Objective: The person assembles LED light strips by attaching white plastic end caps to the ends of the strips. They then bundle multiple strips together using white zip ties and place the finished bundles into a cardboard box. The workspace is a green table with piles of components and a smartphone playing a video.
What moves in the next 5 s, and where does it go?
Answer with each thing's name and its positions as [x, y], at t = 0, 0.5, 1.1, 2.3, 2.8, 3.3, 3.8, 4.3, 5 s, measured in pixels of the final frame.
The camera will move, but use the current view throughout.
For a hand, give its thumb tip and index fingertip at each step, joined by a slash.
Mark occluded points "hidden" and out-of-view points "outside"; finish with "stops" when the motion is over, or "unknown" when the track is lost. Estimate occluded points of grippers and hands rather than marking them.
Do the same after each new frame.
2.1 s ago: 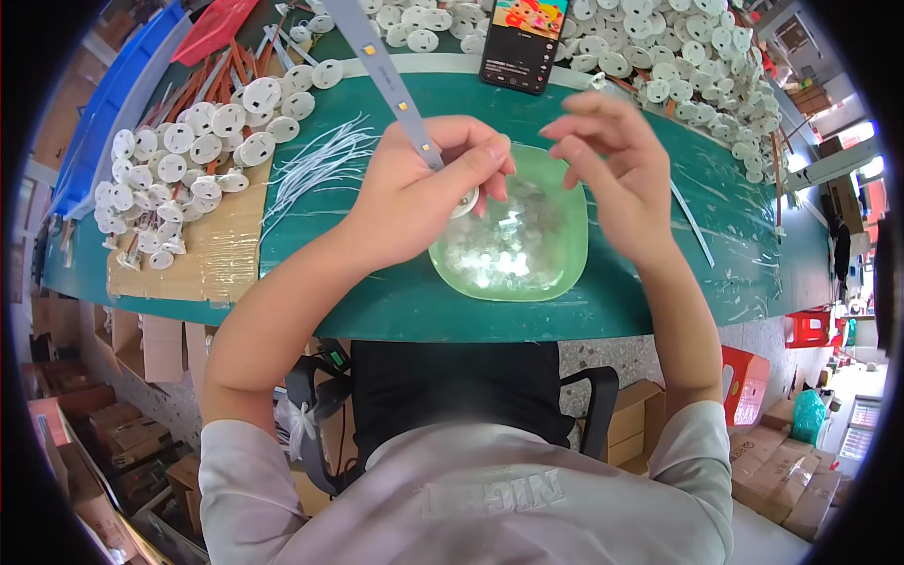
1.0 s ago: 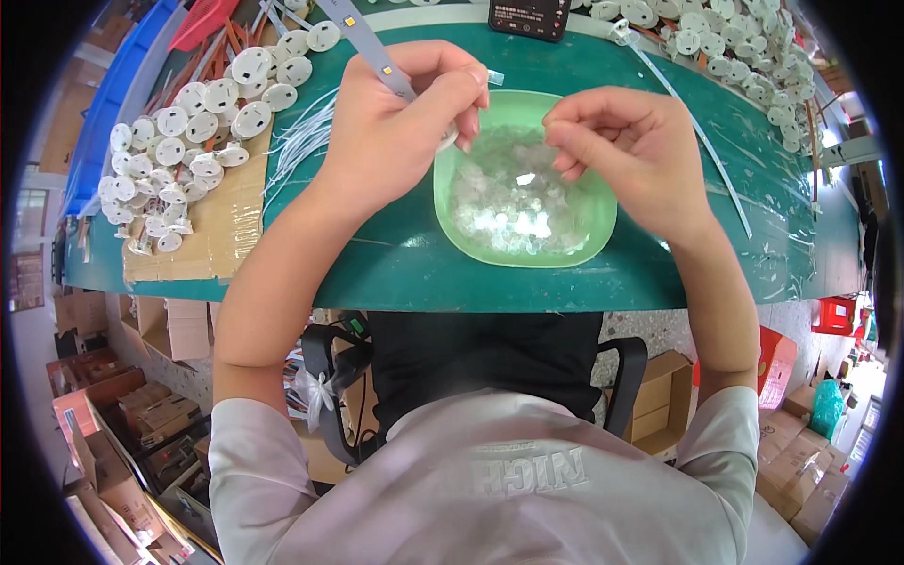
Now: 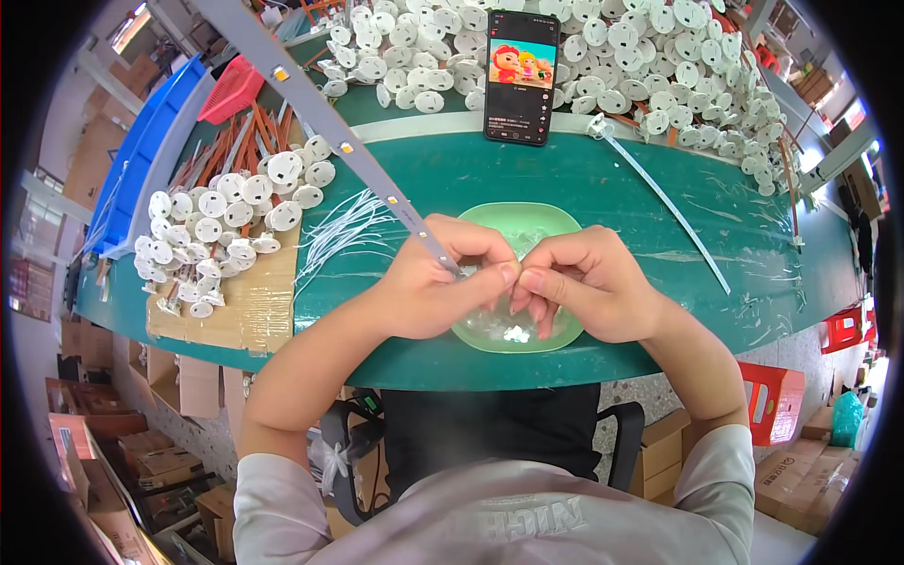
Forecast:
LED strip with white end cap: [339, 138] [363, 147] [394, 147] [461, 199] [449, 206] [406, 202] [404, 211] [410, 191] [476, 177]
left hand: [510, 273]/[505, 288] [511, 262]/[511, 277] [512, 258]/[512, 274] [522, 270]/[516, 286] [525, 274]/[521, 290] [514, 255]/[515, 277] [516, 257]/[513, 283] [512, 247]/[514, 278] [529, 253]/[518, 281]
right hand: [524, 275]/[522, 302] [524, 265]/[520, 285] [537, 254]/[521, 281] [546, 267]/[537, 290] [547, 274]/[538, 291] [560, 265]/[558, 251] [541, 255]/[530, 254] [539, 256]/[533, 239] [538, 255]/[528, 267]

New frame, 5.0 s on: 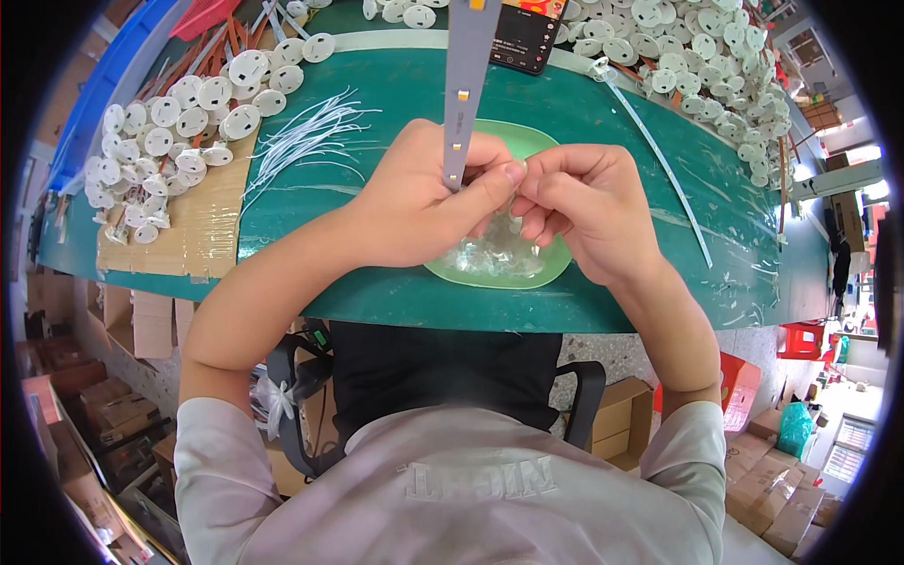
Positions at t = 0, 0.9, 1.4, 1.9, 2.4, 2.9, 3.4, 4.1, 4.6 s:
LED strip with white end cap: [465, 82] [506, 74] [523, 77] [522, 52] [532, 56] [470, 69] [454, 80] [466, 71] [467, 69]
left hand: [515, 173]/[496, 206] [519, 182]/[491, 221] [521, 182]/[489, 217] [520, 172]/[491, 211] [523, 176]/[497, 215] [525, 173]/[502, 213] [519, 189]/[506, 226] [520, 225]/[500, 239] [514, 248]/[490, 234]
right hand: [525, 178]/[511, 191] [524, 201]/[519, 224] [525, 196]/[520, 222] [534, 187]/[518, 214] [537, 190]/[526, 218] [551, 178]/[523, 212] [550, 192]/[541, 229] [543, 247]/[539, 237] [507, 221]/[530, 254]

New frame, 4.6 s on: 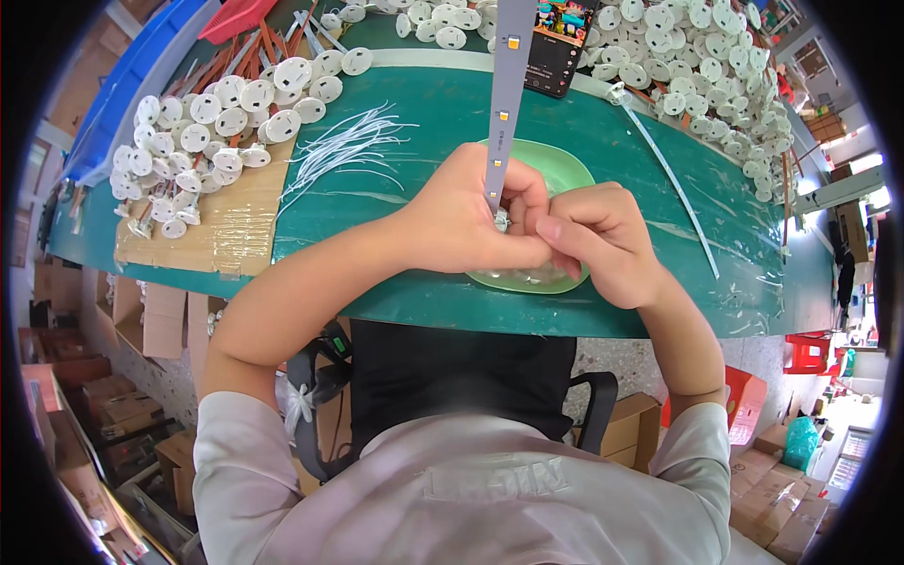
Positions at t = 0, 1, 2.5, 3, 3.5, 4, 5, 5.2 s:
LED strip with white end cap: [507, 93] [297, 72] [391, 47] [389, 63] [416, 136] [444, 142] [419, 142] [413, 142]
left hand: [544, 255]/[523, 242] [547, 213]/[539, 186] [489, 147]/[512, 110] [462, 99]/[513, 112] [510, 189]/[519, 113] [515, 209]/[529, 124] [530, 209]/[544, 136] [527, 214]/[544, 141]
right hand: [541, 230]/[558, 261] [564, 191]/[542, 214] [567, 176]/[563, 170] [546, 198]/[547, 187] [576, 195]/[582, 185] [565, 196]/[578, 187] [560, 213]/[571, 185] [557, 208]/[567, 184]

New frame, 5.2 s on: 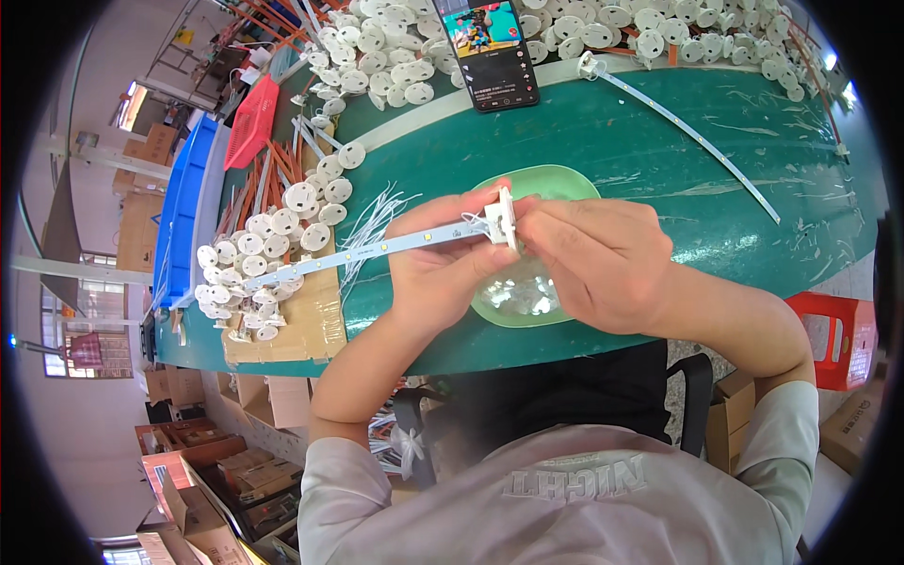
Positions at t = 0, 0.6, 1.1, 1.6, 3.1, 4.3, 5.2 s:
LED strip with white end cap: [379, 249] [349, 204] hidden hidden hidden hidden hidden
LED strip with white end cap: [695, 136] [695, 136] [695, 136] [695, 136] [423, 77] [408, 103] [336, 169]
left hand: [509, 262]/[497, 185] [499, 212]/[469, 137] [267, 195]/[260, 209] [277, 197]/[252, 218] [472, 182]/[482, 149] [497, 222]/[507, 169] [480, 186]/[457, 139]
right hand: [540, 242]/[528, 222] [527, 204]/[521, 191] [532, 216]/[531, 213] [540, 206]/[539, 202] [517, 181]/[513, 158] [525, 203]/[510, 187] [538, 263]/[527, 254]

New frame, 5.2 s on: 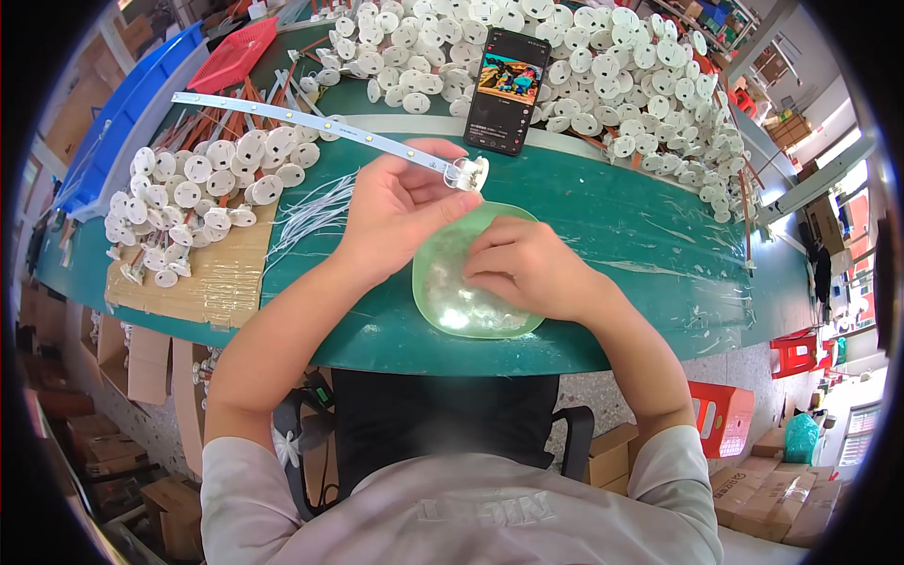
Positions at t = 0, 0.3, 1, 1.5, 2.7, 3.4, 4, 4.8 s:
LED strip with white end cap: [336, 129] [335, 131] [352, 183] [364, 166] [401, 188] [392, 186] [394, 180] [403, 133]
left hand: [470, 200]/[462, 153] [470, 206]/[462, 155] [478, 228]/[478, 167] [472, 235]/[475, 174] [462, 231]/[470, 182] [464, 241]/[466, 193] [463, 234]/[467, 185] [488, 231]/[495, 186]
right hand: [480, 285]/[473, 275] [487, 257]/[484, 250] [502, 218]/[501, 207] [498, 233]/[496, 220] [508, 227]/[512, 220] [499, 230]/[504, 221] [492, 232]/[497, 220] [512, 222]/[514, 211]

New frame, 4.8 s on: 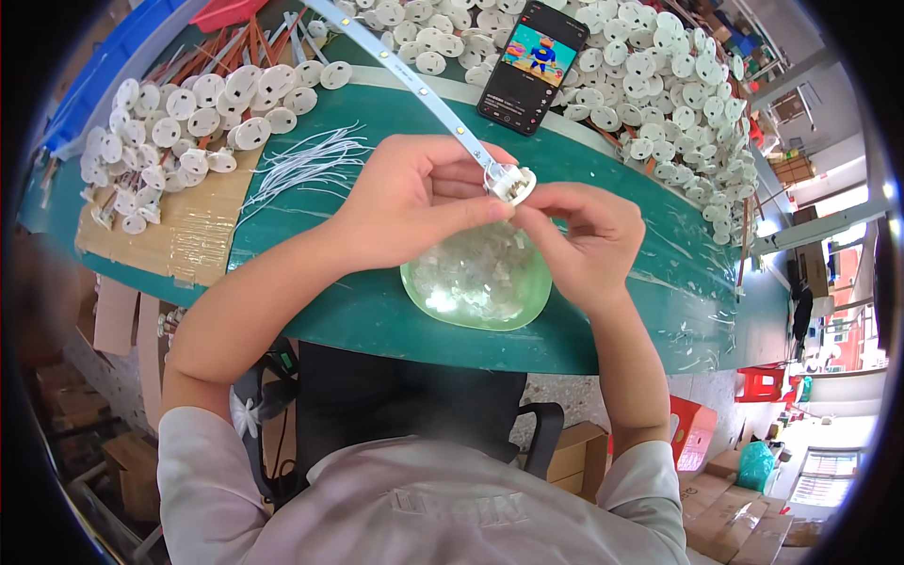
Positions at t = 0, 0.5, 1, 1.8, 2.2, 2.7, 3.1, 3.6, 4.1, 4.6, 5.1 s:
LED strip with white end cap: [417, 88] [466, 97] [462, 89] [472, 84] [517, 88] [542, 87] [513, 95] [502, 81] [521, 95] [654, 461] [631, 531]
left hand: [496, 211]/[510, 162] [493, 227]/[502, 187] [492, 213]/[492, 179] [485, 210]/[457, 193] [475, 220]/[473, 194] [483, 221]/[476, 189] [486, 221]/[475, 186] [490, 210]/[464, 188] [500, 218]/[483, 185] [509, 498]/[519, 470] [542, 415]/[554, 431]
right hand: [523, 205]/[527, 193] [507, 202]/[506, 193] [598, 151]/[582, 144] [546, 168]/[561, 158] [482, 204]/[502, 194] [501, 191]/[504, 190] [523, 177]/[523, 177] [624, 133]/[619, 132] [769, 336]/[769, 324] [634, 481]/[621, 443] [732, 513]/[675, 552]

